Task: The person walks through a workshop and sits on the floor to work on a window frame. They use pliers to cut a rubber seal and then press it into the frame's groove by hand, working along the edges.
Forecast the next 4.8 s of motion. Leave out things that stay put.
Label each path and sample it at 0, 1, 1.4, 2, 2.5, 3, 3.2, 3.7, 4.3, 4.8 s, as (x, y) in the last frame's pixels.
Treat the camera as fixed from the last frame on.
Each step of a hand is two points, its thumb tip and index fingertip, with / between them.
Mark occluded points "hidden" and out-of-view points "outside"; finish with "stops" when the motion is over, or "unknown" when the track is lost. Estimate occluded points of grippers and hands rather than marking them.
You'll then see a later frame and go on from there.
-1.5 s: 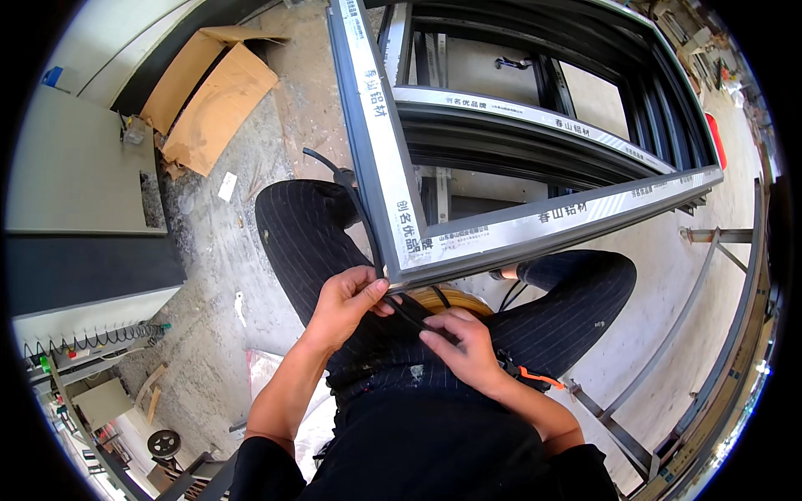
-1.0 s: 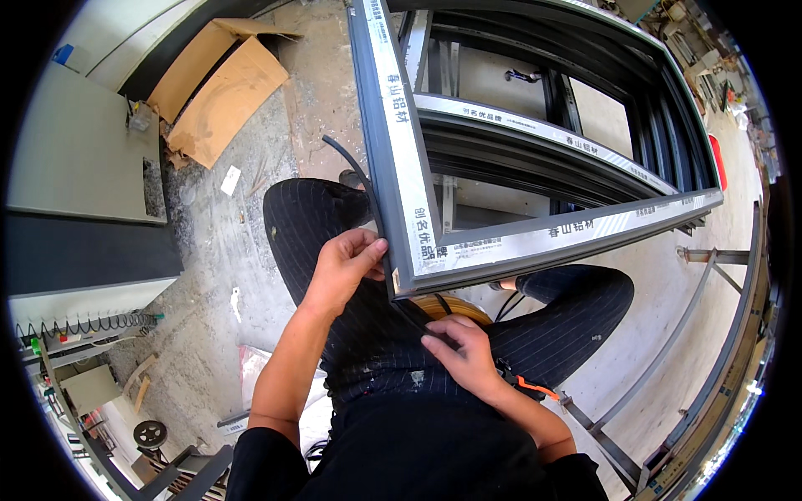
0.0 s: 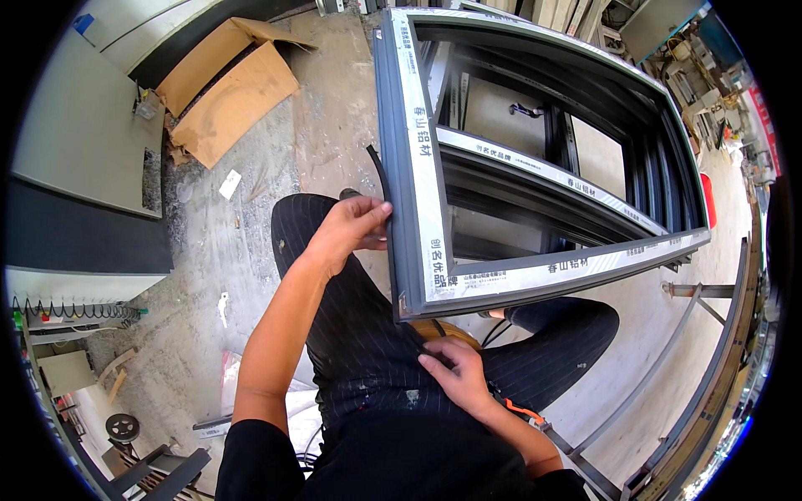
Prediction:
long black rubber seal strip: (409, 332) (410, 333) (409, 330) (421, 328) (423, 317) (419, 318) (417, 318) (417, 317) (420, 315) (436, 318)
left hand: (389, 204)/(391, 215) (383, 151)/(386, 167) (384, 154)/(388, 168) (392, 280)/(400, 292) (396, 311)/(402, 313) (391, 278)/(384, 272) (389, 274)/(384, 267) (386, 267)/(379, 260) (404, 310)/(405, 316) (414, 309)/(414, 314)

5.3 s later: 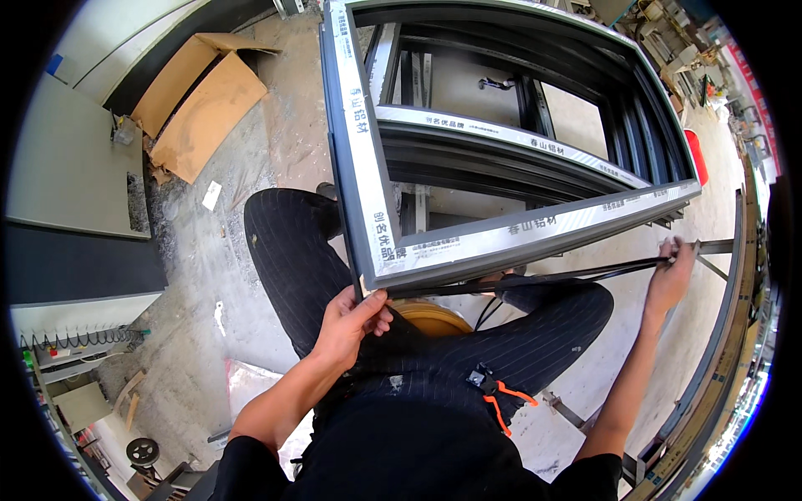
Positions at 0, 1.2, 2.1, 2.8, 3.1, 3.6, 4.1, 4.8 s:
dark aluminium window frame with white film: (508, 128) (456, 65) (485, 82) (492, 84) (491, 82) (513, 83) (524, 83) (524, 83)
long black rubber seal strip: (520, 282) (420, 153) (490, 194) (508, 205) (487, 189) (518, 206) (533, 209) (519, 203)
left hand: (380, 291)/(385, 300) (267, 119)/(276, 133) (303, 122)/(313, 134) (353, 136)/(363, 149) (265, 118)/(276, 125) (381, 145)/(394, 159) (418, 156)/(423, 169) (326, 128)/(337, 142)
right hand: (665, 242)/(673, 236) (548, 148)/(553, 151) (674, 232)/(670, 231) stops

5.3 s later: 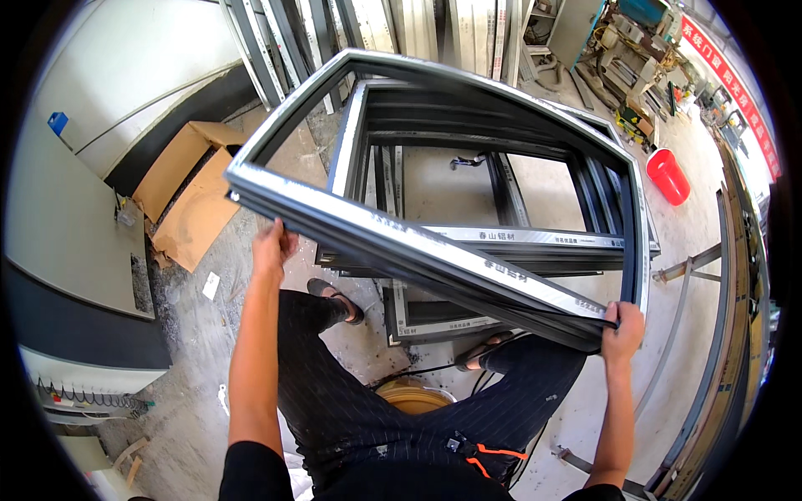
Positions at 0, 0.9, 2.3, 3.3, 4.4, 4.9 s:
dark aluminium window frame with white film: (451, 182) (443, 188) (499, 205) (475, 196) (521, 218) (527, 220)
long black rubber seal strip: (451, 296) (452, 318) (516, 347) (491, 331) (537, 359) (541, 378)
left hand: (275, 217)/(286, 229) (335, 231)/(355, 252) (438, 291)/(437, 302) (353, 237)/(373, 257) (492, 326)/(491, 338) (500, 336)/(500, 345)
right hand: (612, 304)/(614, 308) (605, 403)/(619, 387) (603, 377)/(609, 369) (601, 375)/(607, 370) (591, 375)/(592, 370) (596, 423)/(587, 411)

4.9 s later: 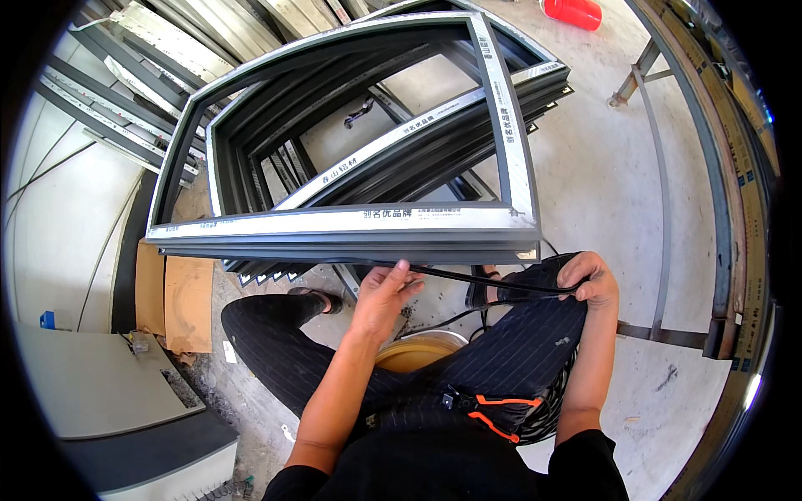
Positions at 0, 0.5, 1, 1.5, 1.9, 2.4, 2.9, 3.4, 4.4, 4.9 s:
long black rubber seal strip: (476, 279) (481, 256) (492, 265) (495, 259) (508, 254) (489, 259) (462, 257) (468, 257) (486, 256) (465, 260)
left hand: (398, 260)/(413, 267) (412, 255)/(425, 268) (424, 256)/(434, 269) (424, 256)/(435, 269) (460, 255)/(474, 267) (416, 258)/(427, 273) (343, 258)/(353, 266) (375, 255)/(381, 266) (433, 257)/(438, 270) (321, 255)/(324, 266)
right hand: (586, 301)/(570, 289) (568, 250)/(565, 240) (589, 269)/(575, 270) (583, 252)/(575, 263) (579, 250)/(571, 262) (578, 253)/(569, 261) (578, 249)/(570, 259) (578, 249)/(570, 261) (577, 249)/(570, 261) (573, 256)/(567, 266)

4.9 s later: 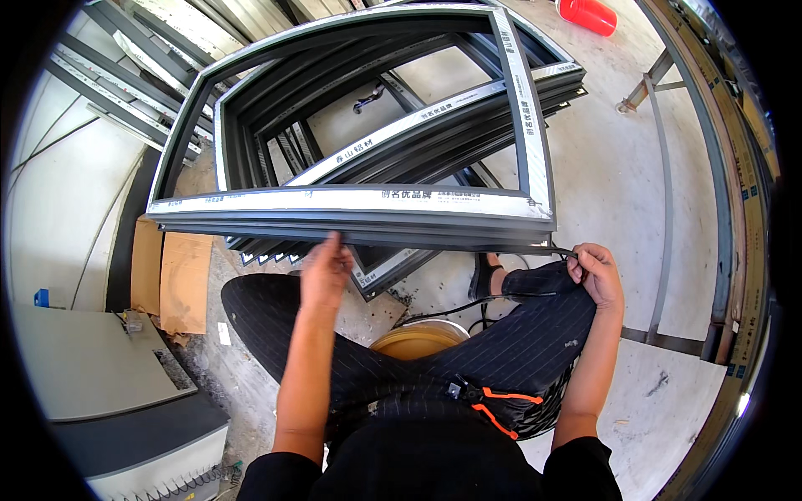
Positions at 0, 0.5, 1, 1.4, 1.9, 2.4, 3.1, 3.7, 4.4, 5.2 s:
dark aluminium window frame with white film: (363, 125) (355, 116) (333, 125) (373, 125) (380, 90) (380, 93) (409, 111) stops
long black rubber seal strip: (476, 249) (403, 284) (403, 284) (403, 284) (364, 263) (351, 302) (359, 313) (365, 308) (369, 317) (369, 318)
orange-handled cutting pliers: (484, 401) (484, 401) (484, 401) (484, 401) (484, 401) (484, 401) (459, 377) (451, 364) (366, 332) (362, 334)
left hand: (332, 235)/(335, 246) (226, 234)/(235, 219) (329, 191)/(331, 209) (282, 147)/(289, 151) (342, 279)/(363, 272) (331, 324)/(351, 324) (334, 328)/(354, 330) (341, 327)/(354, 335) (335, 333)/(342, 336) (334, 332)/(336, 330)
right hand: (584, 252)/(576, 262) (570, 240)/(580, 213) (491, 251)/(518, 243) (393, 275)/(430, 275) (333, 231)/(375, 224) (326, 272)/(335, 251) (463, 390)/(460, 362) (460, 360)/(449, 337) (393, 353)/(371, 319) (400, 345)/(372, 318)

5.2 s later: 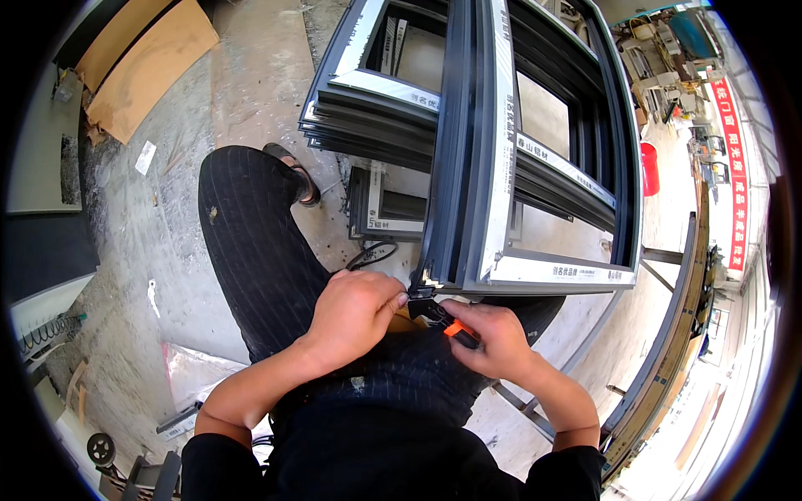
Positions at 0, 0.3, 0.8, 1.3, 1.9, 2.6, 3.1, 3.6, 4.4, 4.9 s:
dark aluminium window frame with white film: (534, 138) (534, 138) (534, 138) (539, 133) (540, 132) (540, 138) (543, 139) (540, 143) (538, 138) (482, 91)
long black rubber seal strip: (412, 291) (412, 291) (432, 333) (429, 315) (427, 316) (426, 316) (439, 318) (463, 296) (468, 296) (487, 268)
orange-handled cutting pliers: (447, 324) (465, 371) (508, 393) stops
left hand: (400, 300)/(397, 296) (401, 303)/(399, 303) (426, 308)/(427, 311) (426, 199)/(424, 215) (423, 217)/(419, 233) (422, 261)/(409, 272) (417, 270)/(407, 283) (428, 283)/(424, 291) (433, 282)/(432, 283) (282, 147)/(285, 156)
right hand: (458, 345)/(447, 306) (467, 386)/(469, 353) (411, 367)/(429, 325) (414, 350)/(406, 349) (413, 345)/(401, 344) (413, 341)/(405, 338) (435, 341)/(439, 329) (466, 301)/(474, 289) (463, 301)/(471, 286) (572, 322)/(587, 303)

